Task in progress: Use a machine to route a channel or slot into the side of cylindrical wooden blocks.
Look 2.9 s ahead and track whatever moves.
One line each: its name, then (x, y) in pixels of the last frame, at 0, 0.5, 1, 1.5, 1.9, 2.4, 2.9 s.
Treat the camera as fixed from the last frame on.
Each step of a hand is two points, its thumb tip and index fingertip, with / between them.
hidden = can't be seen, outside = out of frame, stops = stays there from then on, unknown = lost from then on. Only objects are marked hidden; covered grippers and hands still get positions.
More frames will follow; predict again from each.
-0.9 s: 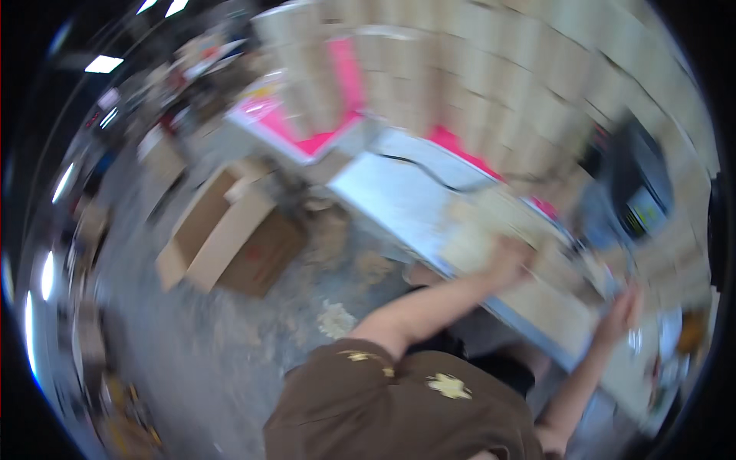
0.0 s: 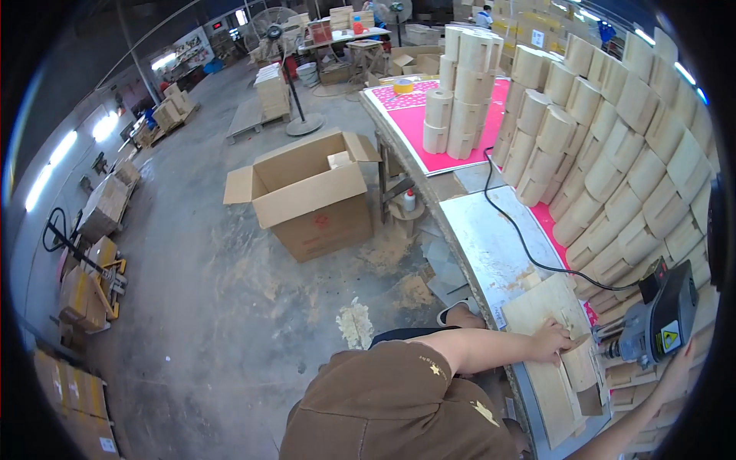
cylindrical wooden block: (578, 365) (583, 367) (536, 321) (541, 358) (556, 378) (568, 351) (563, 347)
drill press lever with red knob: (667, 370) (685, 350) stops
left hand: (553, 369)/(568, 351) (559, 372)/(571, 352) (528, 313)/(515, 307) (551, 340)/(535, 342) (535, 376)/(544, 352) (541, 350)/(560, 329) (538, 347)/(556, 328)
right hand: (687, 346)/(690, 347) (584, 400)/(605, 381) (565, 413)/(581, 403) (559, 404)/(575, 396) (560, 419)/(588, 412) (575, 388)/(601, 380) unknown

